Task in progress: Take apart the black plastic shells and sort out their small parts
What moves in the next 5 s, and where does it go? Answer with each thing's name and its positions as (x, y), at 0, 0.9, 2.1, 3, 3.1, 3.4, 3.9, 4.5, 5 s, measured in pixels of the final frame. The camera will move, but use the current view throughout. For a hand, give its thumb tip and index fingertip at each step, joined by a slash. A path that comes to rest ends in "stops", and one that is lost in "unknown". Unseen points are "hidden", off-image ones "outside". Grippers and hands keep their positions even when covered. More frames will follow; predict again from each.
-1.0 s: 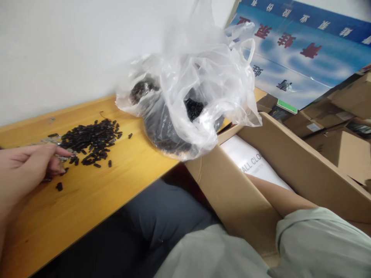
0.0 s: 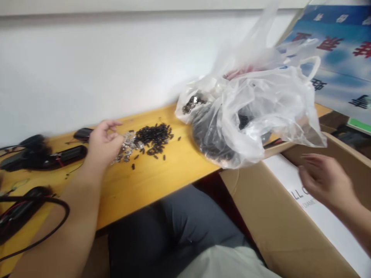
black plastic shell with wires: (85, 134) (85, 134) (97, 135) (125, 148) (129, 149) (128, 152) (129, 155) (122, 146) (109, 149)
left hand: (122, 140)/(121, 125) (116, 141)/(116, 130) (101, 143)/(102, 138) unknown
right hand: (291, 163)/(299, 161) (261, 123)/(250, 126) (139, 139)/(137, 141) (126, 117)/(131, 135) (123, 122)/(129, 135) (119, 128)/(126, 139) (119, 130)/(126, 143) (129, 129)/(131, 137) (151, 158)/(148, 159)

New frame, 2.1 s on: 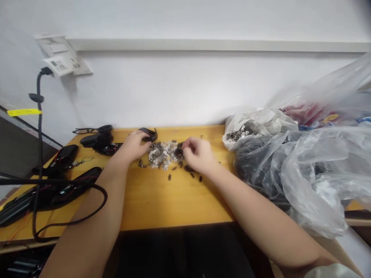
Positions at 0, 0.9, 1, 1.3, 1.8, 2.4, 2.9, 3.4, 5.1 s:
black plastic shell with wires: (148, 134) (180, 159) (183, 161) (179, 163) (176, 164) (170, 152) (159, 151) (163, 154) (165, 153)
right hand: (187, 151)/(184, 152) (199, 135)/(190, 149) (196, 140)/(189, 149) (186, 142)/(183, 151) (183, 142)/(181, 154) (187, 142)/(184, 148) (190, 172)/(187, 172) (188, 160)/(191, 165) (172, 161)/(169, 164)

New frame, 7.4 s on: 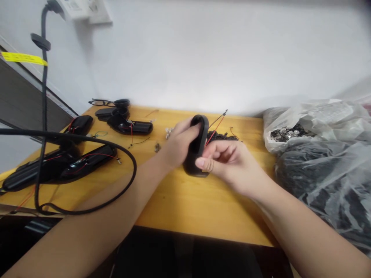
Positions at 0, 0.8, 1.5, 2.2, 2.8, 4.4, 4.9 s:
black plastic shell with wires: (197, 146) (200, 141) (198, 140) (195, 142) (200, 145) (206, 125) (193, 126)
left hand: (204, 123)/(198, 136) (206, 120)/(198, 135) (205, 121)/(201, 134) (200, 117)/(197, 135) (204, 125)/(199, 140) (204, 133)/(218, 119) unknown
right hand: (190, 174)/(205, 166) (186, 161)/(209, 167) (192, 167)/(205, 167) (189, 159)/(207, 163) (196, 150)/(211, 164) (213, 147)/(215, 155) (210, 153)/(219, 158)

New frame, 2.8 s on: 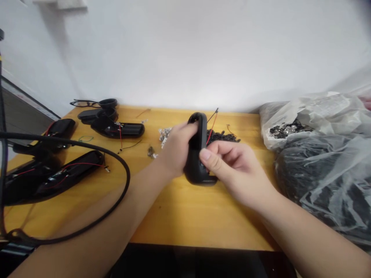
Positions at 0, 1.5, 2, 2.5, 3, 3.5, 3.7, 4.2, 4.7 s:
black plastic shell with wires: (197, 149) (203, 126) (187, 128) (195, 125) (204, 113) (210, 114) (211, 109) (208, 111) (211, 112)
left hand: (200, 126)/(195, 143) (200, 135)/(215, 119) unknown
right hand: (193, 158)/(211, 170) (211, 152)/(214, 160) (209, 160)/(219, 164) (213, 156)/(221, 163) (219, 140)/(227, 146) (221, 139)/(227, 146) (224, 136)/(228, 147) (220, 138)/(224, 145) (216, 136)/(221, 148)

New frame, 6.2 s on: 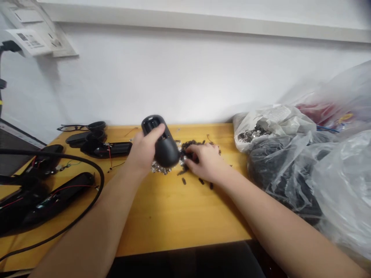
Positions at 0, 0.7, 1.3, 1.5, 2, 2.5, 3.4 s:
black plastic shell with wires: (161, 142) (165, 144) (180, 164) (182, 167) (183, 172) (187, 172) (195, 185)
left hand: (164, 124)/(164, 130) (172, 127)/(168, 138) (190, 150)/(189, 146) (192, 154)/(191, 153) (189, 157)/(188, 159) (190, 157)/(188, 160) (187, 161)/(185, 171)
right hand: (187, 159)/(187, 157) (184, 161)/(186, 164) (192, 141)/(198, 145) (189, 147)/(193, 149) (190, 148)/(187, 145) (193, 147)/(186, 148) (192, 166)/(195, 159)

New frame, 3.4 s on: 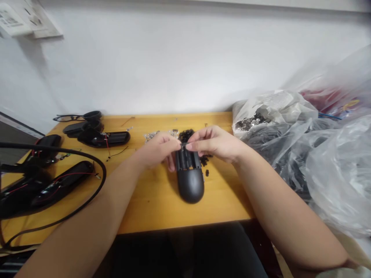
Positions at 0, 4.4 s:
right hand: (186, 154)/(190, 147) (331, 214)/(345, 216)

